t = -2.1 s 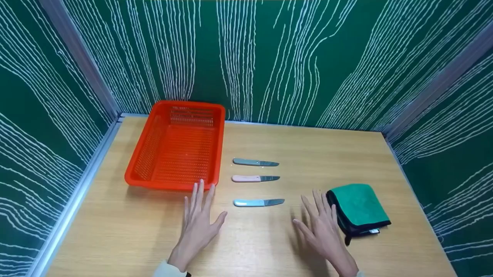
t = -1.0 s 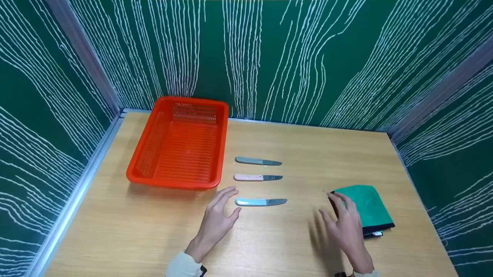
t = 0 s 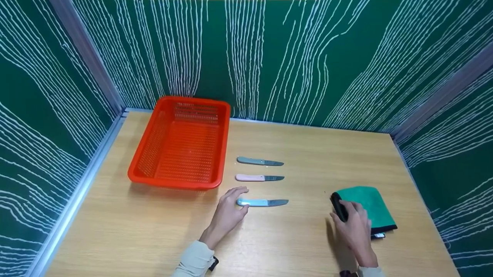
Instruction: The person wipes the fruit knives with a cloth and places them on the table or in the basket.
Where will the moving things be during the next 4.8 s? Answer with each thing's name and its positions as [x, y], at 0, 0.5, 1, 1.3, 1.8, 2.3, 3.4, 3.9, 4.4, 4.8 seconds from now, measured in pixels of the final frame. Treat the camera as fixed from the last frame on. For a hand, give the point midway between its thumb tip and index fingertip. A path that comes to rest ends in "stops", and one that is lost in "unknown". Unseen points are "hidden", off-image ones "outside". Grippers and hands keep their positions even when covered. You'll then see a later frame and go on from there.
green cloth with black trim: [364, 210] [364, 209] [363, 212] [364, 213] [365, 212] [366, 213] [366, 214] [362, 215] [359, 215] [352, 216]
left hand: [259, 196] [261, 198] [261, 203] [260, 203] [261, 204] [261, 205] [264, 203] [267, 205] stops
right hand: [344, 205] [351, 208] [354, 211] [357, 211] [360, 214] [368, 212] [365, 214] [366, 210] [359, 211] [364, 210]

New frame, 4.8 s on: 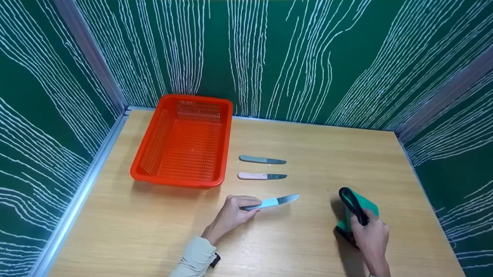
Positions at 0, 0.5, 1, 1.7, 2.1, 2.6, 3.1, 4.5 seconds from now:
green cloth with black trim: [356, 215] [346, 214] [339, 210] [325, 205] [312, 204] [306, 201] [306, 203] [310, 210]
right hand: [368, 209] [366, 205] [361, 201] [345, 198] [326, 199] [302, 207] [304, 208] [328, 202]

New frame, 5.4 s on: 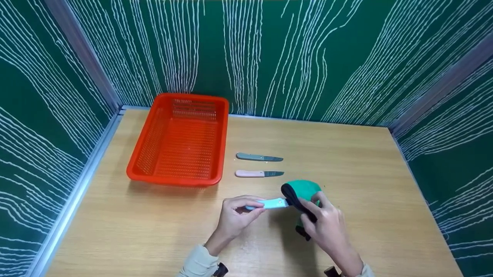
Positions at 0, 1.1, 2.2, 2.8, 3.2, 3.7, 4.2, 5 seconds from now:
green cloth with black trim: [304, 202] [310, 207] [302, 208] [319, 208] [307, 208] [297, 195] [297, 196] [308, 210]
right hand: [313, 204] [333, 196] [313, 200] [344, 197] [331, 196] [299, 202] [301, 203] [323, 199]

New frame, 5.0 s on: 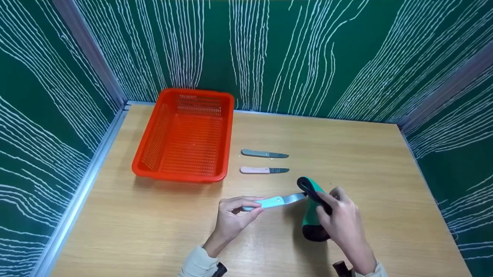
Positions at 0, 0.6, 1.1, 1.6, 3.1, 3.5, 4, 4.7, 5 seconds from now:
light blue-handled fruit knife: [275, 202] [275, 201] [274, 202] [273, 197] [271, 196] [271, 195] [267, 193] stops
green cloth with black trim: [314, 209] [318, 214] [318, 216] [321, 207] [296, 195] [297, 200] [312, 210] [297, 199] [298, 192]
left hand: [271, 206] [268, 199] [265, 195] [266, 193] [264, 190] [261, 189] [258, 187] [261, 186] [262, 186]
right hand: [330, 198] [335, 201] [335, 202] [345, 196] [297, 200] [307, 200] [330, 197] [311, 192] [293, 197]

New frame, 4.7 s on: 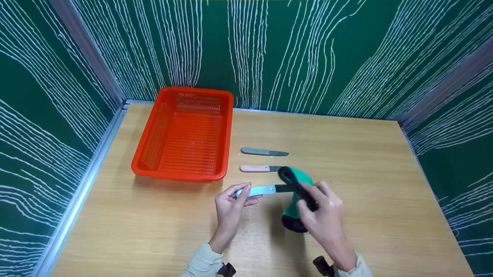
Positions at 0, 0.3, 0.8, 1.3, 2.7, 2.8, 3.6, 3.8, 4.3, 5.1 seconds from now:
green cloth with black trim: [297, 197] [298, 191] [298, 191] [302, 203] [297, 195] [296, 194] [296, 200] [301, 203] [309, 196] [293, 189]
right hand: [311, 190] [293, 195] [299, 195] [317, 192] [292, 198] [291, 198] [308, 191] [316, 191] [328, 185] [288, 192]

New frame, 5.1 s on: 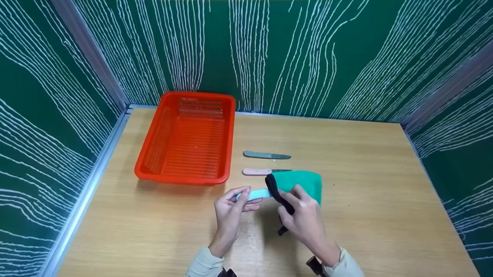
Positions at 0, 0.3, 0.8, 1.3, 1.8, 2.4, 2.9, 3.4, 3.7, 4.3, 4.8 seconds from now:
light blue-handled fruit knife: [267, 193] [268, 193] [265, 194] [257, 187] [246, 172] [214, 153] [189, 144] [188, 147] [187, 147] [191, 156] [199, 153]
green cloth with black trim: [295, 192] [296, 194] [303, 206] [309, 211] [310, 212] [312, 212] [313, 214] [313, 215] stops
left hand: [259, 188] [258, 189] [254, 188] [248, 188] [240, 182] [213, 166] [194, 155] [198, 149] [199, 150] [202, 163] [209, 155]
right hand: [291, 195] [300, 194] [318, 194] [325, 195] [327, 197] [329, 199] [330, 200] stops

